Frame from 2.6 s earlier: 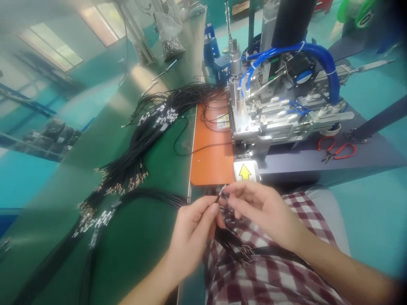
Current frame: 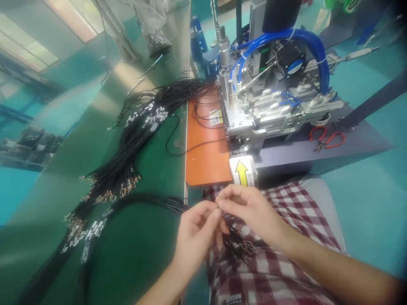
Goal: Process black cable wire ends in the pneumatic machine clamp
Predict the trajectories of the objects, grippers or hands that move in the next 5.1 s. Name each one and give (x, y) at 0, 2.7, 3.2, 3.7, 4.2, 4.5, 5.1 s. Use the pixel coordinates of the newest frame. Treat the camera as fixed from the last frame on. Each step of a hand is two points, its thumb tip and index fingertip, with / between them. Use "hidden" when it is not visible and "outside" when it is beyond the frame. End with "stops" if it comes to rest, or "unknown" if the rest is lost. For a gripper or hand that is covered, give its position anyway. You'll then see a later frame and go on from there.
bundle of black cables: (137, 198) (126, 156) (150, 198) (165, 211) (159, 211) stops
clear plastic wrap strip: (108, 212) (141, 162) (133, 207) stops

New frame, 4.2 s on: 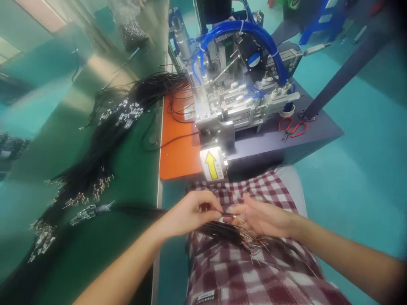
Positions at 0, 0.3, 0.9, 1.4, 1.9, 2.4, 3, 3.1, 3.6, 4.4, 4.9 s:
left hand: (221, 215)/(222, 216) (223, 204)/(221, 207) (227, 193)/(230, 196) (223, 189)/(226, 193) (225, 212)/(234, 205) (220, 204)/(223, 201) (213, 201)/(214, 199) (210, 200)/(211, 199) (205, 202)/(206, 203) (201, 196)/(203, 202) (195, 194)/(195, 186)
right hand: (238, 193)/(227, 221) (244, 200)/(227, 219) (239, 241)/(223, 219) (231, 186)/(231, 186) (233, 194)/(235, 198) (239, 188)/(226, 182) (226, 197)/(213, 194) (223, 193)/(212, 188) (214, 199)/(205, 190) (203, 191)/(203, 197) (199, 190)/(198, 191)

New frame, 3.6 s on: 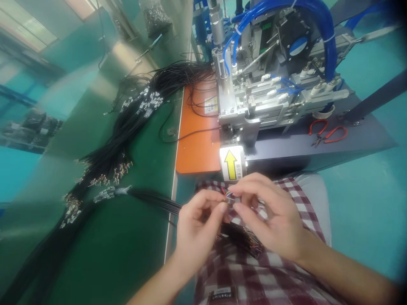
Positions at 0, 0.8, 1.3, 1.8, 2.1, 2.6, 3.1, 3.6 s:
left hand: (226, 205)/(227, 206) (222, 198)/(222, 204) (215, 194)/(214, 185) (217, 197)/(216, 187) (218, 195)/(217, 190) (237, 213)/(248, 215) (220, 193)/(219, 197) (211, 192)/(215, 200)
right hand: (238, 203)/(230, 194) (224, 192)/(224, 198) (220, 191)/(218, 192) (214, 190)/(216, 194) (236, 220)/(232, 220) (246, 215)/(247, 219) (237, 196)/(232, 191) (222, 182)/(207, 173)

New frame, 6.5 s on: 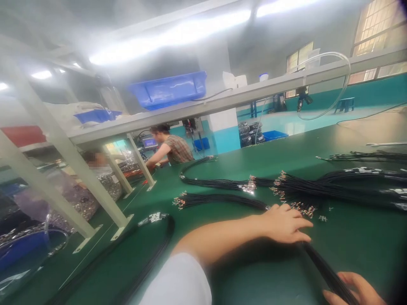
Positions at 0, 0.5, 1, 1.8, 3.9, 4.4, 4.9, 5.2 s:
bundle of black cables: (305, 244) (311, 253) (317, 254) (297, 244) (308, 241) (317, 248) (320, 243) (335, 247)
clear plastic wrap strip: hidden (303, 241) (305, 237) (309, 229) (299, 231) (308, 235) (314, 231) (325, 234)
left hand: (305, 238)/(308, 236) (305, 239)/(304, 239) (308, 241)/(306, 243) (299, 230)/(284, 237) (291, 224)/(281, 230) (318, 236)/(307, 245) (308, 239)/(297, 248) (310, 248)/(296, 251)

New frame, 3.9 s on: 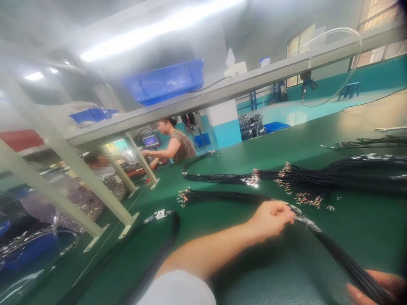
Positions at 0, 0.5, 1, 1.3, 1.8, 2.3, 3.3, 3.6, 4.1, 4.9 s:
bundle of black cables: (318, 233) (327, 239) (331, 235) (348, 238) (344, 237) (334, 235) (329, 250) (332, 251) (339, 253) (348, 254)
clear plastic wrap strip: (309, 224) (318, 227) (316, 222) (322, 224) (323, 220) (308, 217) (308, 229) (319, 235) (318, 237) (319, 233)
left hand: (298, 216)/(288, 223) (328, 227)/(317, 236) (318, 231)/(305, 240) (320, 239)/(305, 242) (335, 230)/(321, 237) (335, 257)/(321, 270) (290, 199)/(291, 207) (313, 227)/(319, 232) (313, 228)/(308, 235) (342, 242)/(327, 247)

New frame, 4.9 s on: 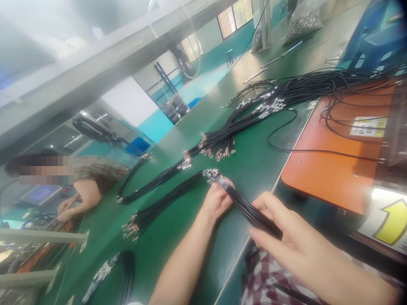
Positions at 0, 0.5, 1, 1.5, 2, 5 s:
bundle of black cables: (230, 191) (231, 193) (231, 191) (228, 197) (229, 203) hidden
clear plastic wrap strip: (223, 182) (220, 182) (220, 181) (217, 189) (231, 190) (97, 164)
left hand: (233, 180)/(233, 187) (222, 204)/(215, 208) (230, 189)/(228, 194) (208, 178)/(208, 182) (232, 182)/(225, 189) (22, 134)/(39, 172)
right hand: (252, 227)/(252, 224) (256, 228)/(248, 224) (254, 226)/(248, 221) (258, 235)/(245, 228) (254, 239)/(247, 234) unknown

